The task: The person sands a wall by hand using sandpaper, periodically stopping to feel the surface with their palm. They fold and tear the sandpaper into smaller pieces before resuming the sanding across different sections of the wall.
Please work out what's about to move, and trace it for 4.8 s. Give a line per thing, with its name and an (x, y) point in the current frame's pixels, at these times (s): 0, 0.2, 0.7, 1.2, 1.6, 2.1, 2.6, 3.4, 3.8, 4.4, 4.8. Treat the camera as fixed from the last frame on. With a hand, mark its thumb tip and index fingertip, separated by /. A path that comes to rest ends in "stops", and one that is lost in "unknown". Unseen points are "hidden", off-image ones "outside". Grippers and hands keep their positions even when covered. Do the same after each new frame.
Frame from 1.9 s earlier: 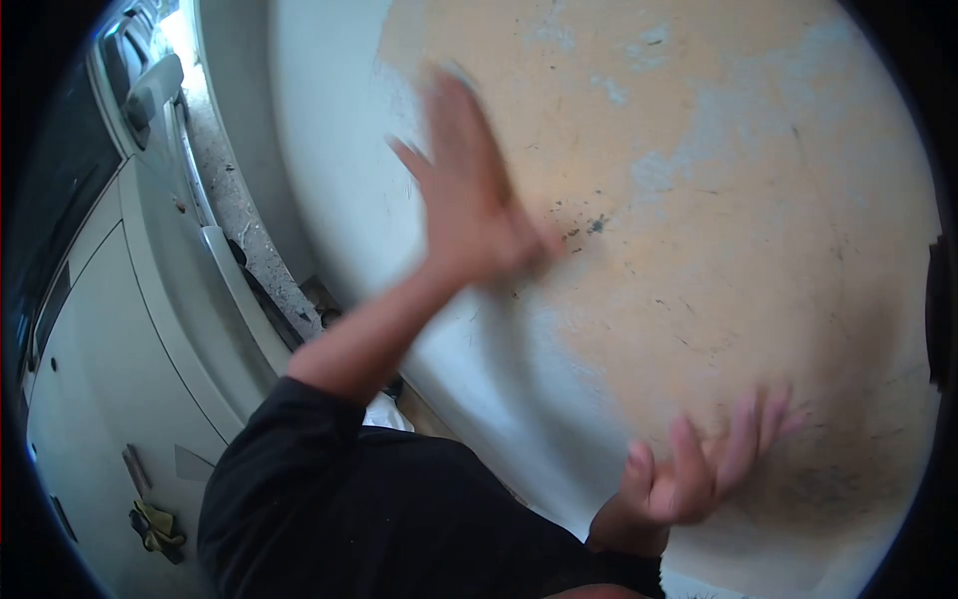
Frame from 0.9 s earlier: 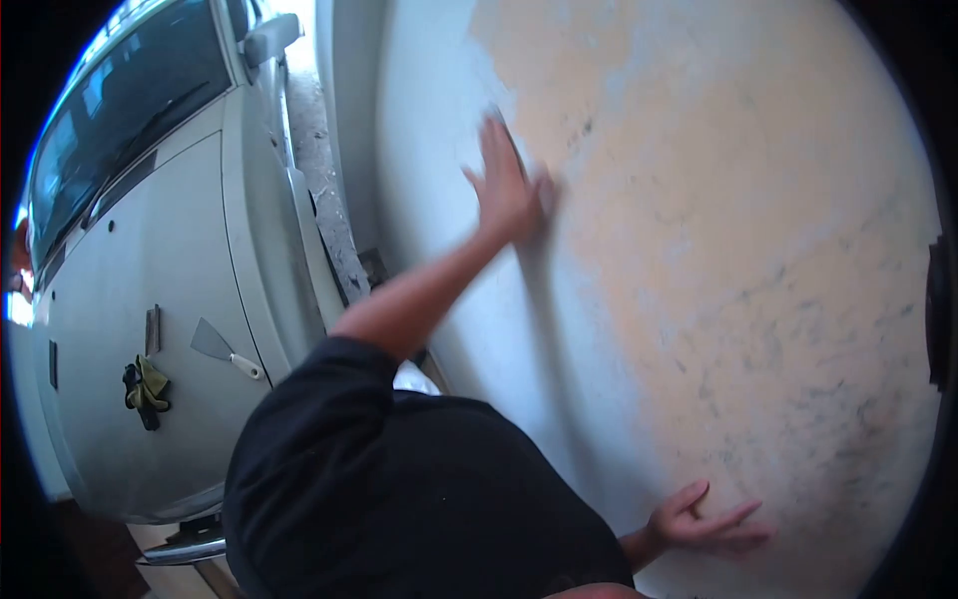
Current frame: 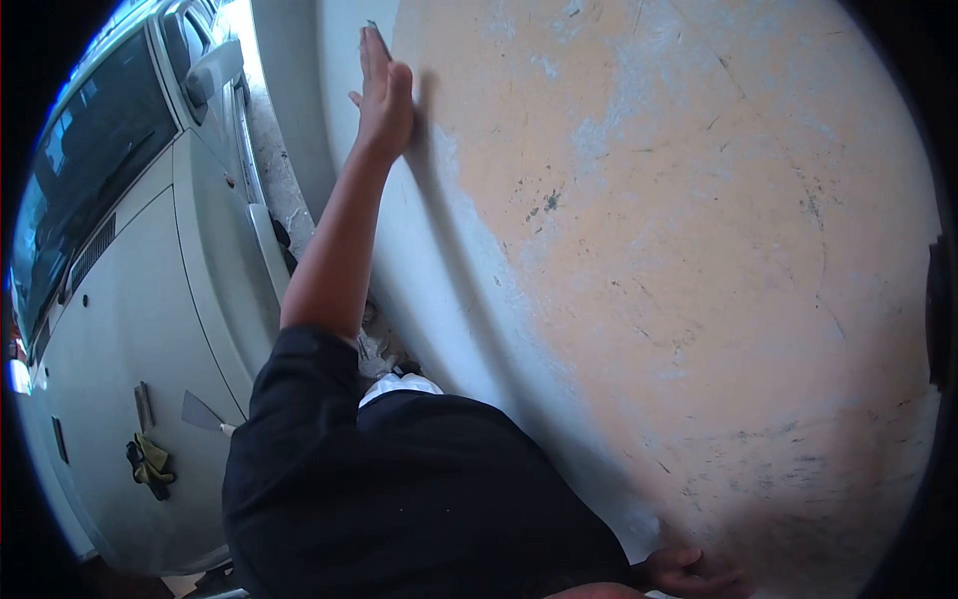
worn brown sandpaper piece: (376, 36) (446, 141) (477, 98) (412, 92) (409, 44) (425, 53) (487, 171) (559, 339) (542, 330) (485, 225) (495, 267)
left hand: (433, 85)/(373, 40) (510, 264)/(435, 138) (526, 266)/(462, 100) (468, 192)/(408, 103) (462, 196)/(422, 73) (488, 212)/(441, 79) (547, 201)/(486, 45) (553, 426)/(551, 337) (594, 420)/(532, 307) (548, 327)/(480, 224) (562, 377)/(489, 250)
right hand: (699, 555)/(747, 571) (707, 558)/(751, 574) (693, 524)/(758, 541) (700, 476)/(774, 498) (703, 476)/(775, 500) (701, 484)/(770, 504) (668, 476)/(738, 481) (640, 496)/(677, 471) (636, 533)/(660, 518) (642, 530)/(660, 517) (645, 523)/(661, 511)

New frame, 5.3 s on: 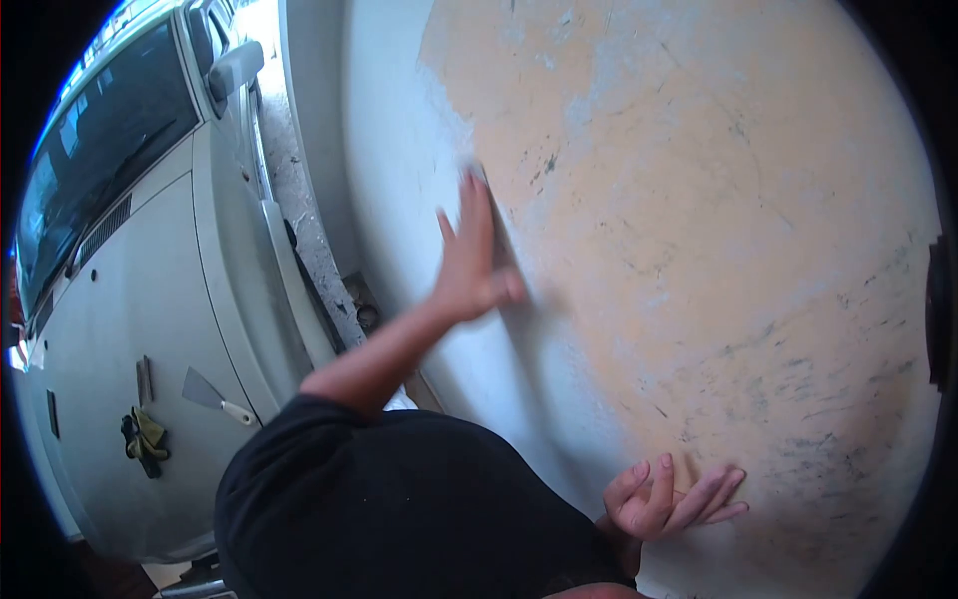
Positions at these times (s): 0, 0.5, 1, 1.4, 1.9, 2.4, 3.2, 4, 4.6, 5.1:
worn brown sandpaper piece: (476, 174) (436, 102) (466, 187) (404, 170) (442, 287) (433, 337) (500, 409) (640, 525) (646, 570) (641, 575)
left hand: (524, 255)/(467, 160) (472, 167)/(433, 104) (442, 209)/(467, 197) (380, 165)/(405, 145) (423, 270)/(446, 222) (423, 331)/(444, 290) (476, 404)/(487, 390) (620, 407)/(679, 380) (626, 410)/(681, 391) (626, 411)/(679, 392)
right hand: (653, 468)/(670, 455) (661, 450)/(685, 443) (683, 453)/(699, 452) (700, 456)/(715, 454) (436, 319)/(516, 260) (465, 352)/(466, 338) (505, 433)/(536, 412) (609, 474)/(643, 513) (653, 532)/(645, 564) (649, 558)/(642, 566)

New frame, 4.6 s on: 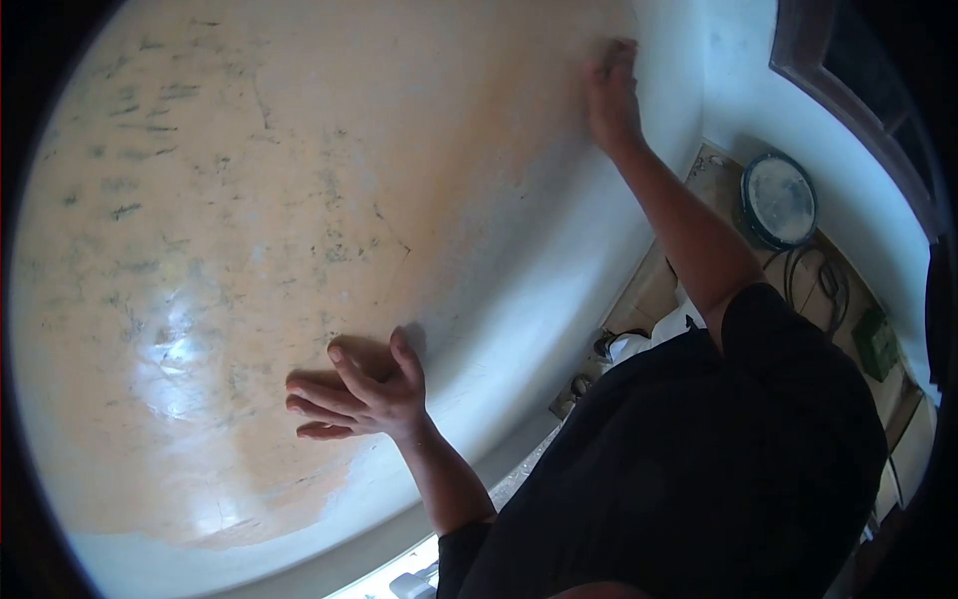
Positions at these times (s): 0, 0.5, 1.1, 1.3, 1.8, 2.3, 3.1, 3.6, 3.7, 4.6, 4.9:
worn brown sandpaper piece: (617, 55) (634, 48) (668, 25) (640, 66) (682, 40) outside hidden hidden hidden hidden outside
left hand: (396, 334)/(327, 346) (395, 335)/(328, 350) (383, 341)/(321, 357) (408, 297)/(343, 313) (399, 127)/(322, 135) (396, 134)/(314, 145) (399, 174)/(313, 215) (392, 194)/(301, 221) stops
right hand: (555, 95)/(613, 57) (599, 61)/(627, 48) (645, 36)/(667, 33) (619, 82)/(654, 49) (662, 11)/(679, 20) outside unknown

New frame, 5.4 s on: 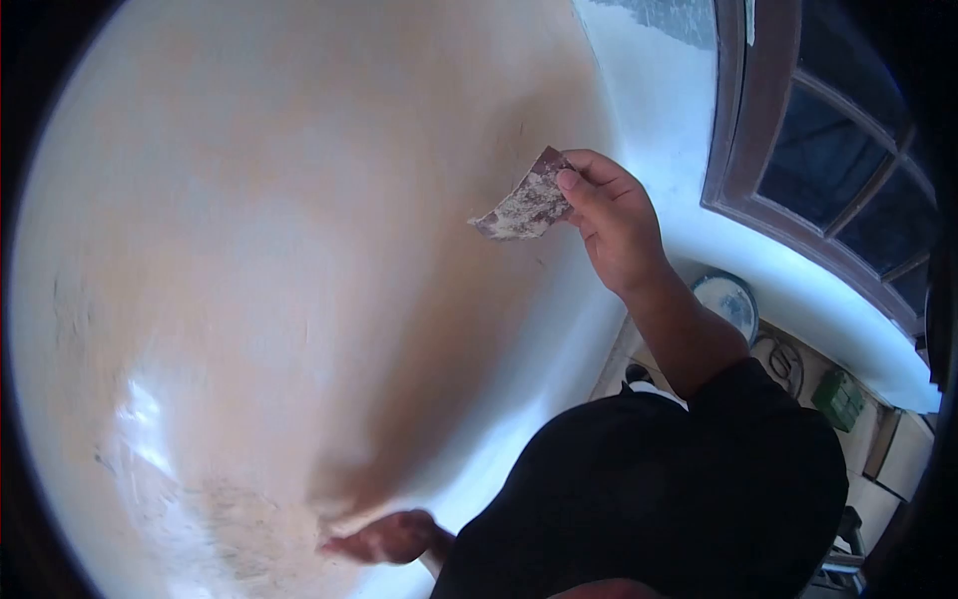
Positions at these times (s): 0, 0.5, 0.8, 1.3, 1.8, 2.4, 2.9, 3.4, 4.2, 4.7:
worn brown sandpaper piece: (527, 201) (481, 462) (484, 520) (482, 500) (603, 423) (576, 475) (572, 446) (600, 431) (653, 410) (574, 466)
left hand: (398, 517)/(364, 528) (468, 493)/(443, 484) (479, 523)/(468, 511) (486, 505)/(481, 501) (580, 419)/(579, 410) (561, 460)/(565, 450) (557, 461)/(534, 431) (565, 442)/(541, 419) (625, 442)/(635, 426) (574, 479)/(556, 452)
right hand: (567, 173)/(541, 167) (500, 454)/(488, 443) (483, 527)/(477, 510) (497, 502)/(488, 504) (616, 397)/(613, 403) (592, 452)/(589, 451) (588, 449)/(591, 429) (629, 420)/(642, 404) (693, 408)/(680, 377) (590, 467)/(589, 453)

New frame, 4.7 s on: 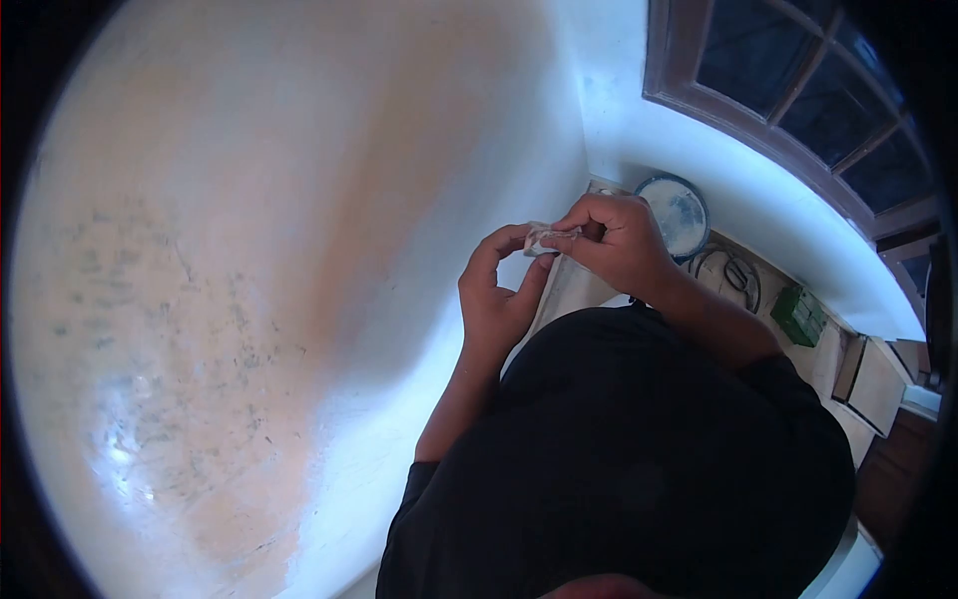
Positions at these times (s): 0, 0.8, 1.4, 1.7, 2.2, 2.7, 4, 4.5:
worn brown sandpaper piece: (546, 240) (498, 266) (531, 47) (560, 10) (524, 3) outside outside outside
left hand: (549, 259)/(525, 226) (482, 284)/(493, 255) (434, 93)/(408, 63) (418, 92)/(385, 64) (405, 80)/(363, 51) (401, 81)/(366, 58) stops
right hand: (564, 238)/(561, 222) (493, 269)/(485, 231) (505, 76)/(524, 50) (538, 20)/(554, 21) (498, 50)/(524, 12) (474, 38)/outside (507, 27)/outside (502, 27)/outside

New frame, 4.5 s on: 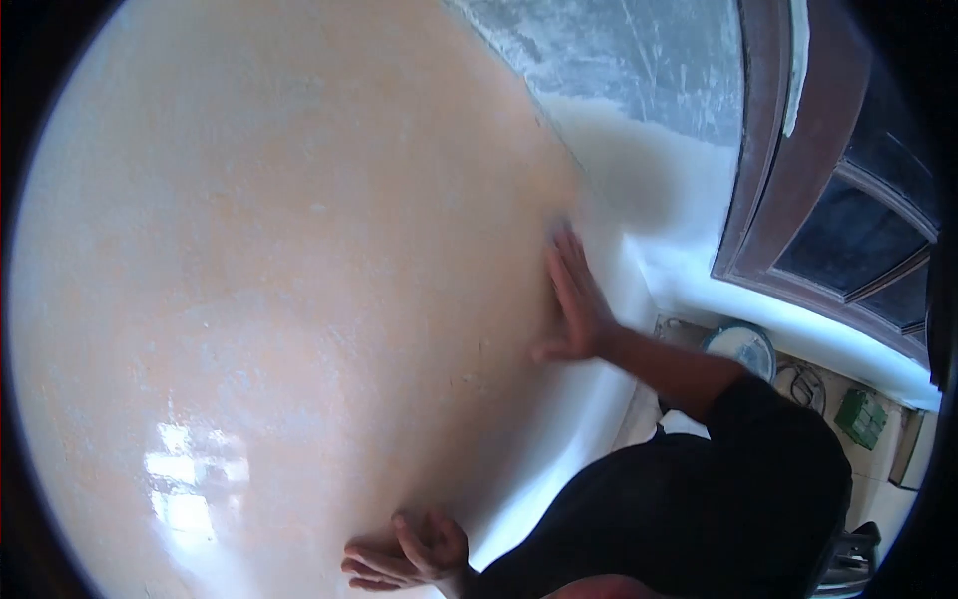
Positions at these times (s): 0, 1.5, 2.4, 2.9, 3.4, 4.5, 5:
worn brown sandpaper piece: (558, 232) (334, 572) (457, 579) outside outside outside outside
left hand: (428, 506)/(389, 513) outside outside outside outside outside outside
right hand: (534, 349)/(557, 241) (384, 585)/(330, 582) (451, 573)/(422, 554) outside outside outside outside

